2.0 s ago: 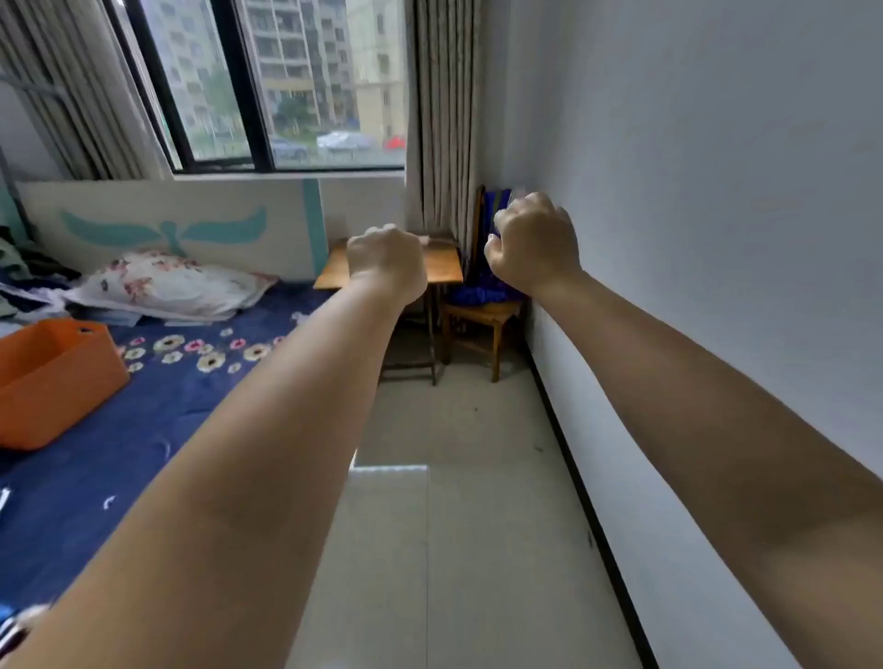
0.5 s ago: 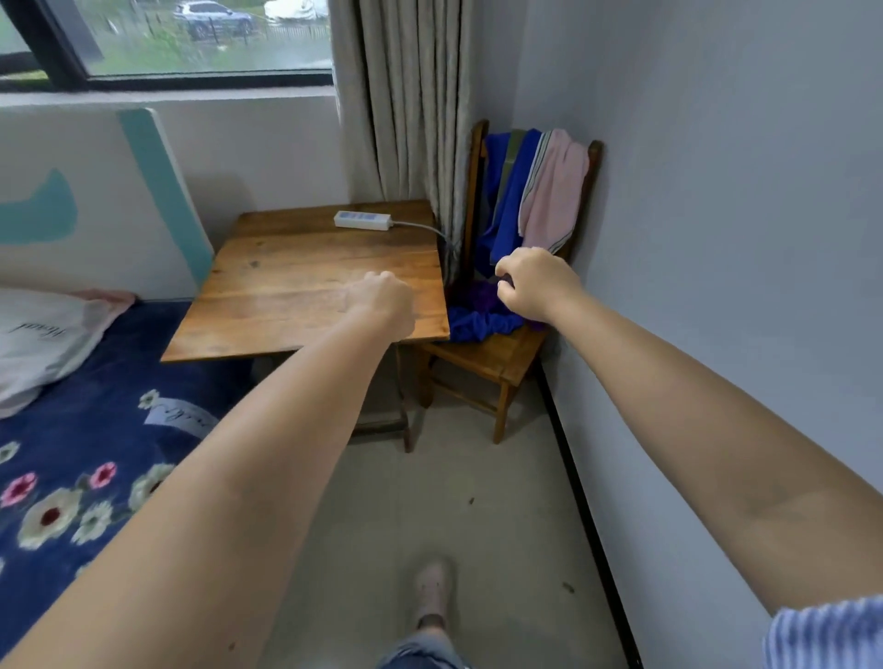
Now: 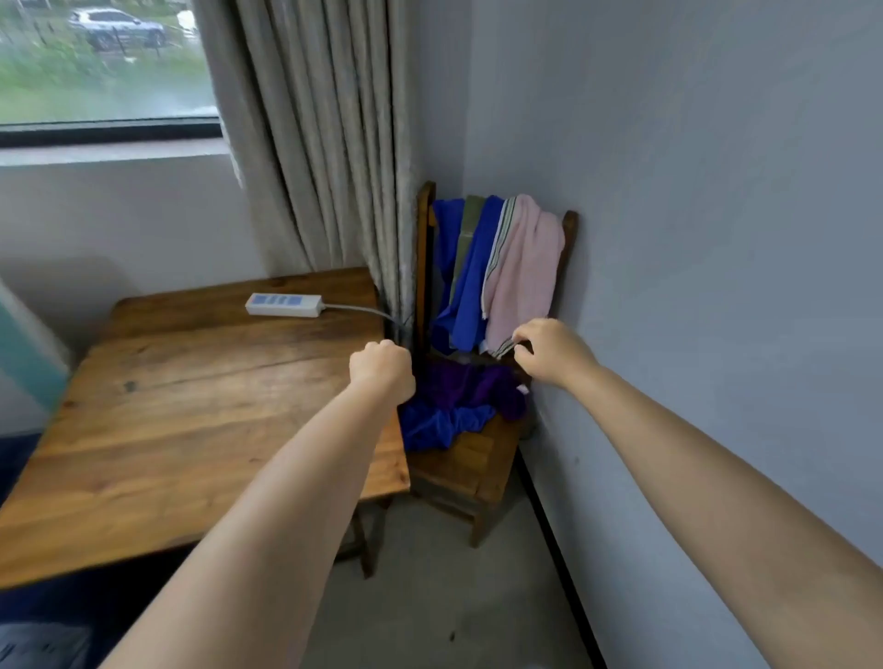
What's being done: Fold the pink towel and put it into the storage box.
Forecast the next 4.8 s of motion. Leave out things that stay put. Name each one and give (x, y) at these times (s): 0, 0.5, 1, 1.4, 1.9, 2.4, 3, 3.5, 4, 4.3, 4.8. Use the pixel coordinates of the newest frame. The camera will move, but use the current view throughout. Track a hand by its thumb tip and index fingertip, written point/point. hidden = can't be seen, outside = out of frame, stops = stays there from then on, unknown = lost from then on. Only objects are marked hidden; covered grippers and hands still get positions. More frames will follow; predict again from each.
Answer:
pink towel with striped edges: (524, 269) (524, 269) (522, 258) (525, 261) (537, 199) (402, 156) (159, 390) (143, 365) (173, 399) (188, 425) (198, 427)
left hand: (401, 368)/(396, 363) (493, 239)/(476, 240) (508, 203)/(502, 214) (500, 209)/(500, 216) (507, 141)/(511, 148) (337, 113)/(348, 116) (55, 364)/(53, 367) (36, 376)/(39, 373) (60, 429)/(54, 428) (78, 457)/(85, 455) (110, 439)/(96, 445)
right hand: (519, 341)/(513, 337) (548, 223)/(553, 233) (549, 223)/(550, 225) (550, 218)/(552, 223) (573, 137)/(572, 145) (417, 82)/(416, 91) (147, 267)/(154, 275) (118, 268)/(126, 273) (175, 405)/(175, 409) (208, 425)/(215, 423) (228, 414)/(225, 423)

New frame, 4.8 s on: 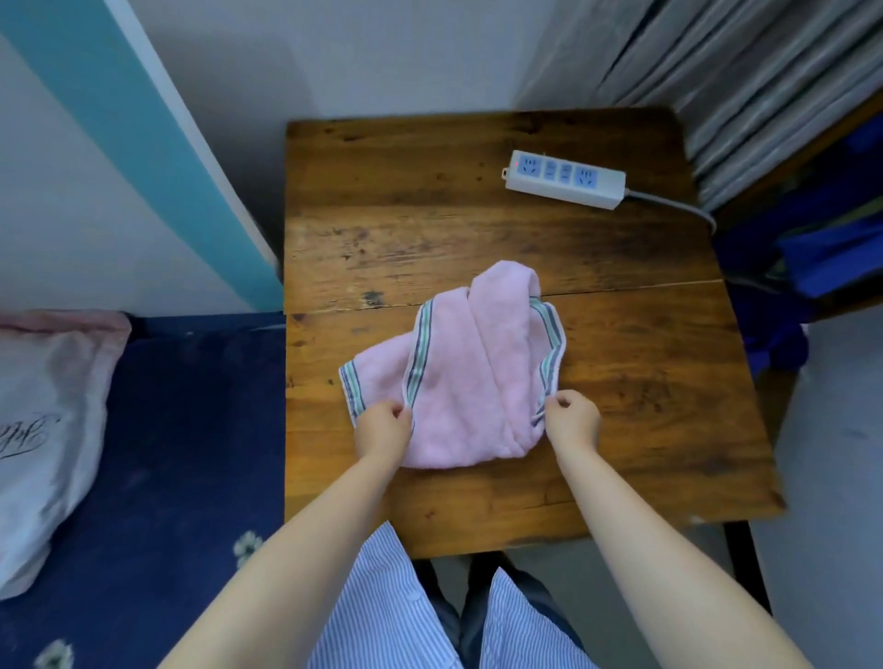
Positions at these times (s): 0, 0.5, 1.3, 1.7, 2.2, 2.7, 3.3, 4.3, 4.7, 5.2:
pink towel with striped edges: (466, 375) (482, 372) (458, 396) (477, 367) outside (457, 339) (444, 401) (457, 382) (453, 367) (431, 360)
left hand: (400, 411)/(404, 432) (340, 404)/(352, 407) (345, 452)/(355, 463) (327, 300)/(327, 308) outside (296, 376)/(292, 396) (311, 456)/(316, 471) (371, 286)/(374, 289) (337, 281)/(335, 287) (324, 277)/(331, 274)
right hand: (558, 398)/(545, 404) (626, 388)/(613, 390) (549, 429)/(550, 443) (627, 299)/(618, 298) outside (609, 375)/(612, 400) (575, 445)/(577, 455) (556, 299)/(555, 309) (543, 274)/(535, 279) (495, 273)/(487, 268)

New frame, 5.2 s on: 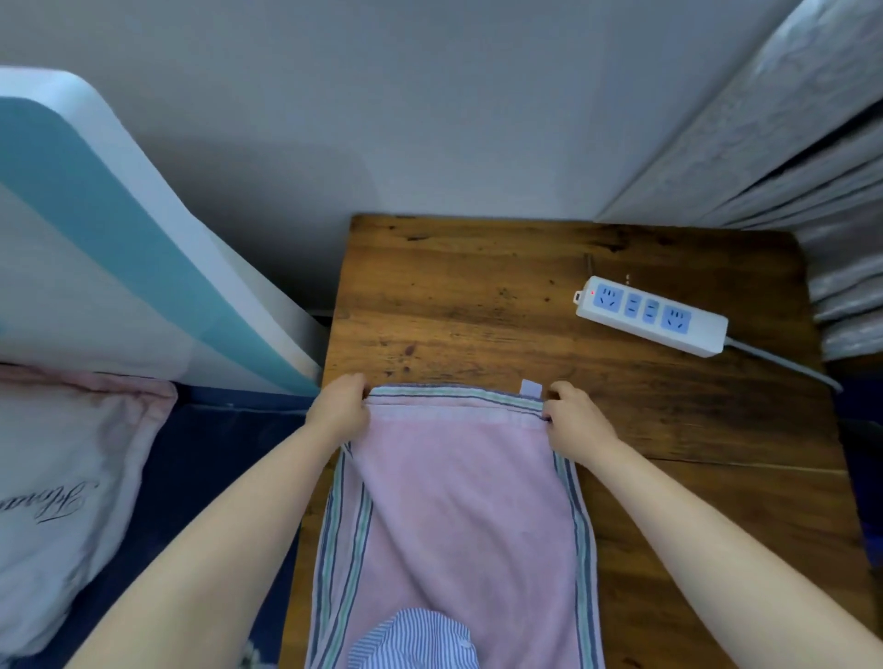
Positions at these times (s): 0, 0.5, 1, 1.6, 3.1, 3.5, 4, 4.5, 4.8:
pink towel with striped edges: (462, 517) (465, 537) (475, 565) (474, 621) (563, 467) (557, 420) (492, 559) (491, 600) (500, 555)
left hand: (361, 399)/(370, 391) (364, 422)/(374, 404) (359, 436)/(365, 422) (346, 484)/(344, 472) (287, 269)/(314, 261) (297, 387)/(295, 375) (331, 657)/(333, 661) (348, 576)/(342, 588) (381, 476)/(382, 472)
right hand: (550, 422)/(542, 407) (577, 420)/(569, 419) (625, 442)/(619, 434) (663, 504)/(655, 497) outside (858, 492)/(839, 469) outside (644, 636)/(649, 649) (629, 533)/(629, 546)

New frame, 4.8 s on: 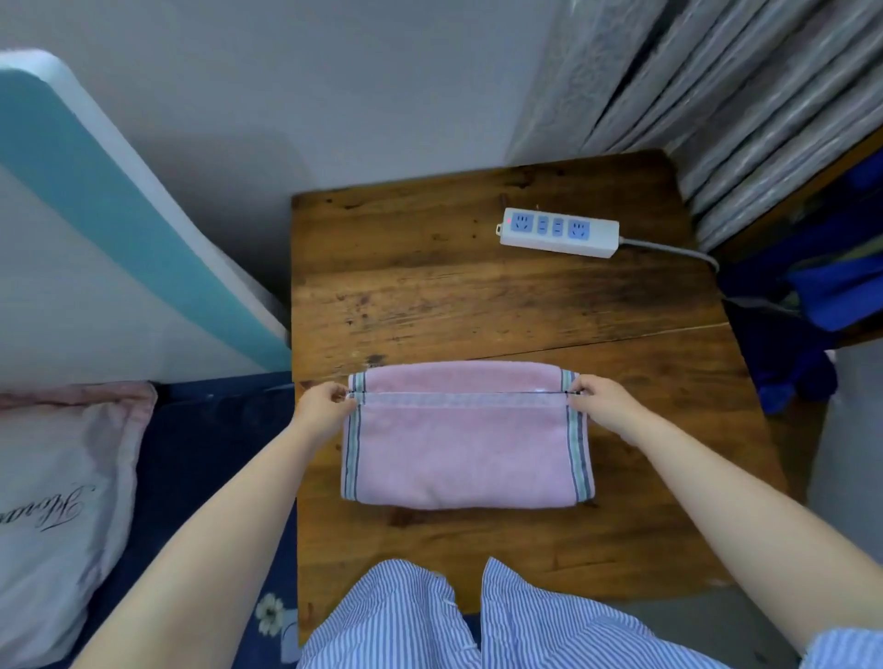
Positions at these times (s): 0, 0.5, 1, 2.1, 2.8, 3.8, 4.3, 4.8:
pink towel with striped edges: (466, 436) (466, 436) (467, 423) (467, 412) (462, 410) (471, 414) (536, 412) (547, 405)
left hand: (355, 396)/(356, 394) (352, 416)/(347, 421) (356, 370)/(358, 382) (363, 347)/(361, 358) (440, 420)/(424, 405) (495, 372)/(501, 341) (566, 347)/(575, 341) (488, 371)/(507, 361)
right hand: (566, 396)/(565, 403) (569, 427)/(557, 424) (560, 360)/(557, 372) (567, 351)/(563, 357) (497, 471)/(502, 424) (533, 453)/(586, 443) (646, 413)/(640, 405) (587, 456)/(570, 450)

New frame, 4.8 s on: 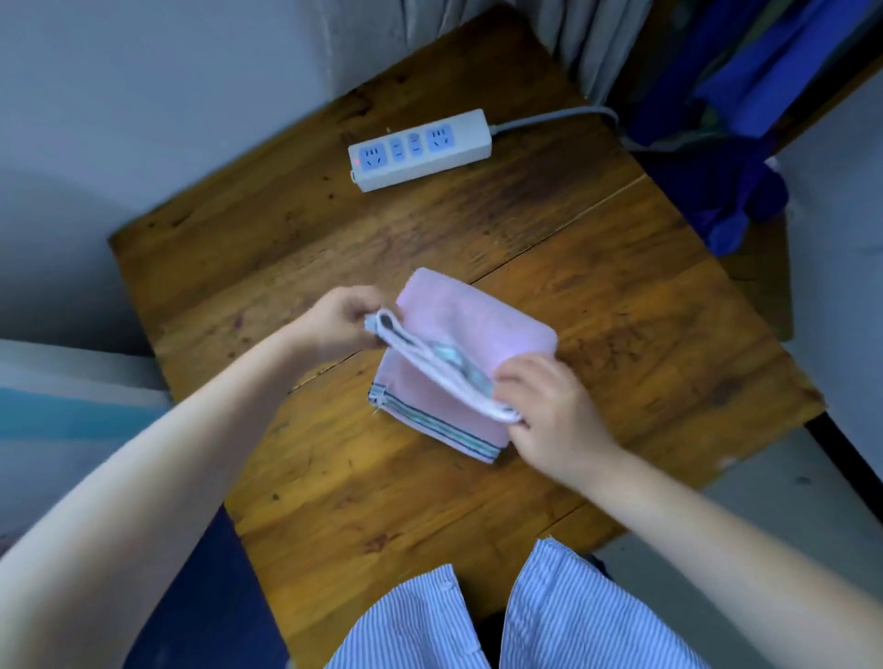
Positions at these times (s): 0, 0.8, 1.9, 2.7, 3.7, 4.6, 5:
pink towel with striped edges: (462, 361) (454, 376) (442, 378) (441, 366) outside outside outside
left hand: (386, 349)/(402, 329) (421, 372)/(410, 346) (457, 406)/(396, 398) (508, 464)/(477, 423) outside outside unknown
right hand: (523, 404)/(504, 404) (529, 381)/(490, 321) (448, 360)/(415, 324) (510, 364)/(507, 370) outside outside outside

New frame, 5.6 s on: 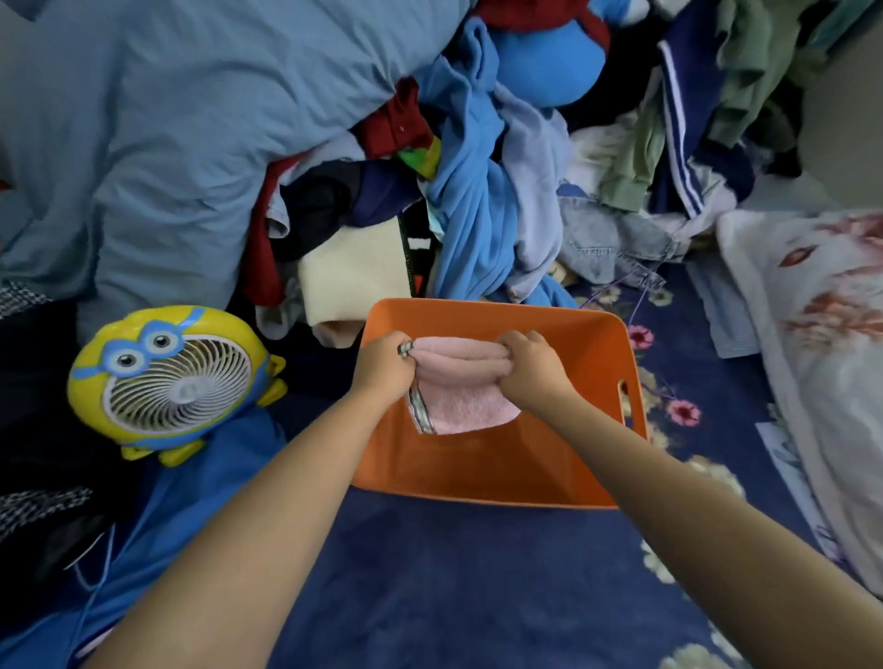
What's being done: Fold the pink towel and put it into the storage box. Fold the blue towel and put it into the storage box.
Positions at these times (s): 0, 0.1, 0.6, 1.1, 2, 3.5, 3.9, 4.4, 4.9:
pink towel with striped edges: (459, 382) (453, 368) (447, 425) (438, 425) (432, 409) hidden hidden hidden hidden
left hand: (405, 357)/(415, 360) (403, 349)/(406, 351) (396, 433)/(396, 441) (357, 374)/(355, 320) (379, 386)/(379, 358) unknown
right hand: (505, 365)/(491, 349) (493, 366)/(484, 348) (462, 468)/(464, 457) (449, 435)/(467, 407) (476, 398)/(478, 379) unknown

